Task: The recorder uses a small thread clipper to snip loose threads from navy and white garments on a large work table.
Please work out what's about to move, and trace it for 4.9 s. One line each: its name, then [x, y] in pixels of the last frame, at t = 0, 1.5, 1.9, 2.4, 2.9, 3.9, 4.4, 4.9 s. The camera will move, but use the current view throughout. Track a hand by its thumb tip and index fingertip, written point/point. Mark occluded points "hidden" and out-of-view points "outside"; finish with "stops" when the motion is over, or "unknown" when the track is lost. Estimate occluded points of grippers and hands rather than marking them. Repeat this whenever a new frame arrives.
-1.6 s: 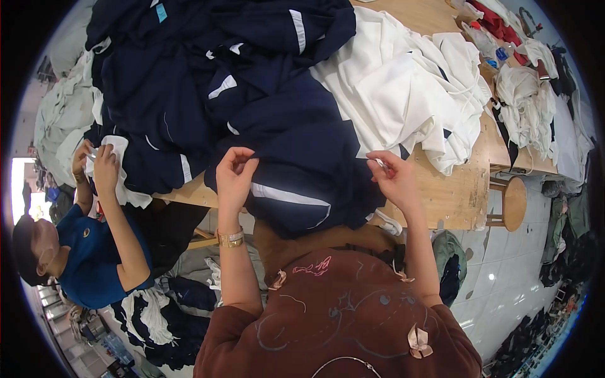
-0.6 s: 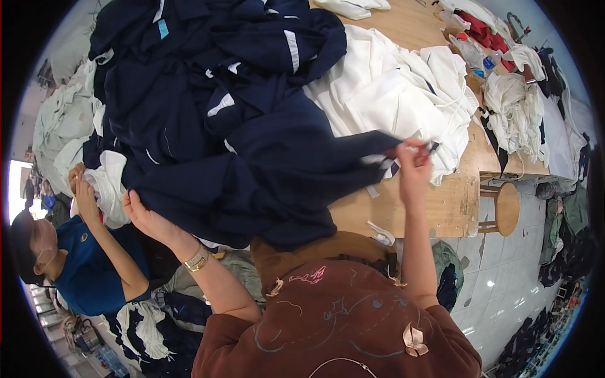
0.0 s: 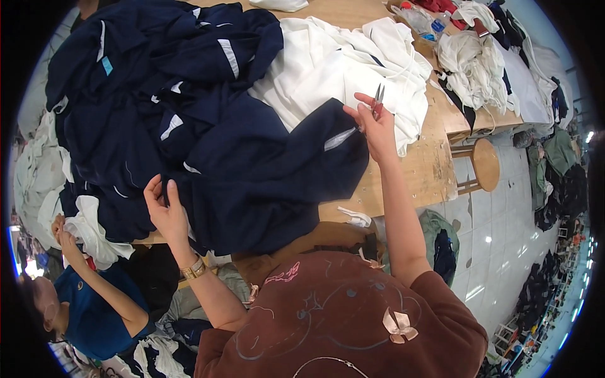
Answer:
red-handled thread clipper: [377, 102] [374, 135] [356, 134] [338, 128] [320, 146] [332, 138] [395, 122] [404, 129]
navy shorts with white stripes: [265, 175] [285, 179] [282, 187] [280, 183] [278, 182] [278, 188] [284, 183] [153, 82]
left hand: [167, 182]/[159, 178] [301, 162]/[302, 149] [327, 148]/[331, 141] [300, 135]/[307, 141] [290, 133]/[305, 136] [304, 150]/[309, 142] [269, 216]/[262, 194] unknown
right hand: [361, 105]/[357, 98] [358, 141]/[366, 141] [337, 152]/[334, 153] [317, 138]/[322, 141] [316, 154]/[329, 145] [330, 144]/[341, 141] [389, 125]/[392, 125] [393, 128]/[399, 131]

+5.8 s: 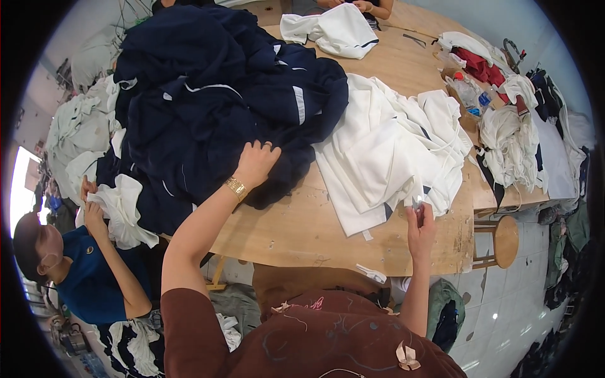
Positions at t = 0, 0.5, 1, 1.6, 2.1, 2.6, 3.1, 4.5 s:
red-handled thread clipper: [419, 209] [425, 211] [430, 214] [408, 207] [401, 206] [411, 204] [409, 184] [405, 170]
navy shorts with white stripes: [274, 156] [333, 184] [233, 86] [180, 40] [175, 35] stops
navy shorts with white stripes: hidden hidden hidden hidden [192, 92] [189, 86] [219, 92] [229, 95]
left hand: [263, 169]/[273, 153] [295, 162]/[301, 127] unknown
right hand: [409, 208]/[416, 209] [414, 207]/[420, 206] [422, 211]/[429, 211] [396, 205]/[406, 203] [391, 208]/[400, 205] [399, 202]/[408, 200] [404, 184]/[414, 176] [390, 172]/[396, 159]

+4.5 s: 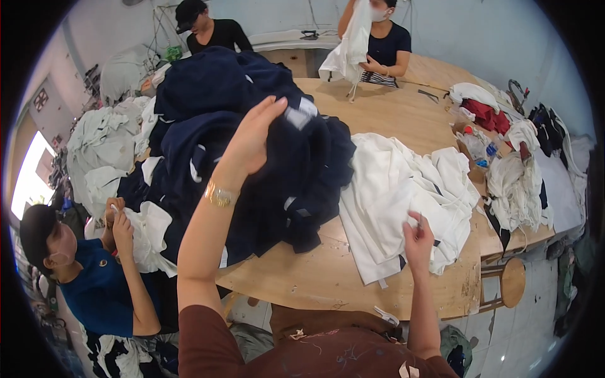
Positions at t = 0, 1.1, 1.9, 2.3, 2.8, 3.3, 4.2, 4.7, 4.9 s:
red-handled thread clipper: [417, 223] [351, 194] [334, 214] [334, 215] [335, 217] [335, 220] [557, 187] [549, 185] [410, 208]
navy shorts with white stripes: [269, 151] [293, 217] [296, 225] [302, 232] [306, 238] [305, 242] [416, 241] [410, 253] [353, 261]
left hand: [281, 100]/[287, 105] [282, 193]/[298, 192] [282, 201]/[298, 200] [287, 204]/[304, 204] [289, 207]/[303, 207] [285, 207]/[304, 206] [316, 291]/[303, 261] [286, 280]/[263, 264] [316, 275]/[301, 247]
right hand: [404, 225]/[409, 213] [347, 203]/[343, 204] [330, 225]/[343, 215] [330, 225]/[342, 213] [330, 226]/[342, 218] [332, 229]/[345, 220] [542, 173]/[532, 166] [514, 174]/[512, 168] [383, 215]/[392, 211]

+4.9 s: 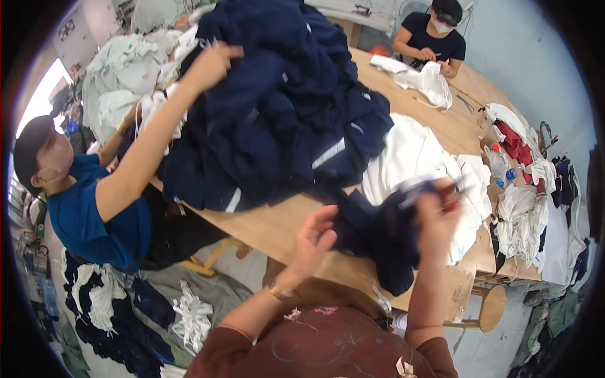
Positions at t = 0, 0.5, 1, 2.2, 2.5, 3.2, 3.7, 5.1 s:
red-handled thread clipper: [450, 196] [397, 201] [381, 210] [394, 208] [379, 211] [376, 215] stops
navy shorts with white stripes: [383, 232] [369, 245] [371, 243] [368, 248] [371, 251] stops
left hand: [338, 237]/[328, 206] [355, 210]/[356, 200] [346, 204]/[355, 196] [359, 217]/[361, 209] [362, 218]/[364, 209] [363, 220]/[366, 211] stops
right hand: [424, 194]/[432, 194] [373, 212]/[380, 214] [367, 209]/[367, 219] [386, 209]/[379, 215] [375, 217]/[388, 214] [372, 225]/[387, 217] [374, 226]/[390, 217] [374, 229]/[392, 225]

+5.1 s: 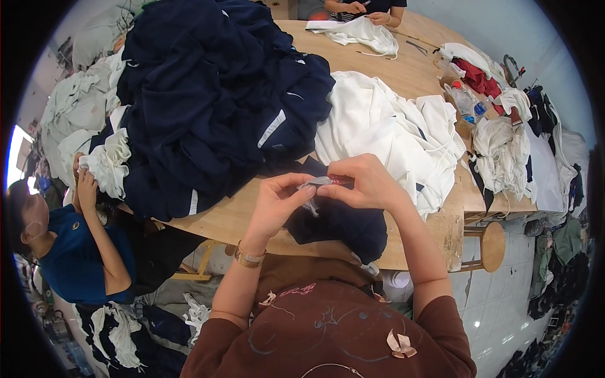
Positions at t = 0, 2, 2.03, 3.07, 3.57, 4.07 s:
red-handled thread clipper: [324, 180] [421, 185] [423, 188] [407, 197] [408, 203] [420, 204]
navy shorts with white stripes: [338, 219] [331, 188] [331, 188] [327, 205] [329, 202] [268, 200]
left hand: [311, 190]/[314, 179] [248, 170]/[236, 160] [255, 174]/[244, 163] [311, 157]/[307, 150] [287, 136]/[292, 134] [239, 160]/[208, 126]
right hand: [323, 193]/[344, 184] [394, 183]/[411, 191] [398, 187]/[413, 195] [388, 195]/[399, 201] [392, 197]/[402, 204] [400, 201]/[411, 209]

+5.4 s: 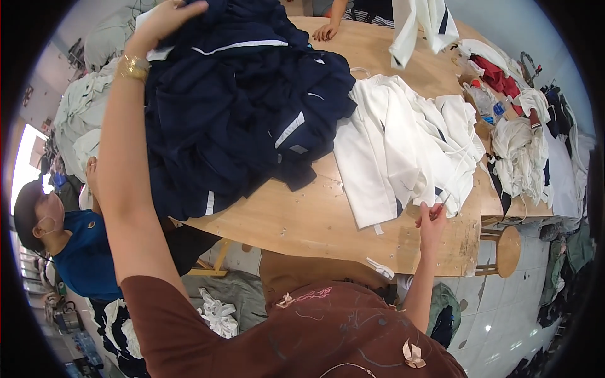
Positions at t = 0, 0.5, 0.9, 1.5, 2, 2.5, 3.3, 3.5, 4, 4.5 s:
red-handled thread clipper: [439, 208] [402, 212] [372, 213] [436, 206] [381, 215] [383, 184] [440, 224] [432, 203] [379, 179] [381, 179]
navy shorts with white stripes: [232, 38] [252, 44] stops
white shorts with navy stripes: [376, 161] [381, 172] [374, 162] [340, 214] [332, 218] [337, 218] [346, 226] [346, 225] [341, 219] [342, 218]
left hand: [198, 8]/[188, 8] [357, 214]/[351, 211] [361, 175]/[365, 179] [263, 206]/[256, 192] [364, 180]/[353, 178] [330, 202]/[329, 195] [329, 159]/[339, 170] [324, 160]/[338, 173] [347, 201]/[341, 186] [351, 197]/[341, 184]
right hand: [423, 203]/[431, 212] [392, 211]/[402, 211] [360, 213]/[369, 210] [418, 199]/[426, 209] [370, 222]/[377, 218] [364, 182]/[379, 188] [427, 223]/[435, 230] [414, 199]/[422, 208] [356, 188]/[373, 192] [360, 189]/[377, 193]

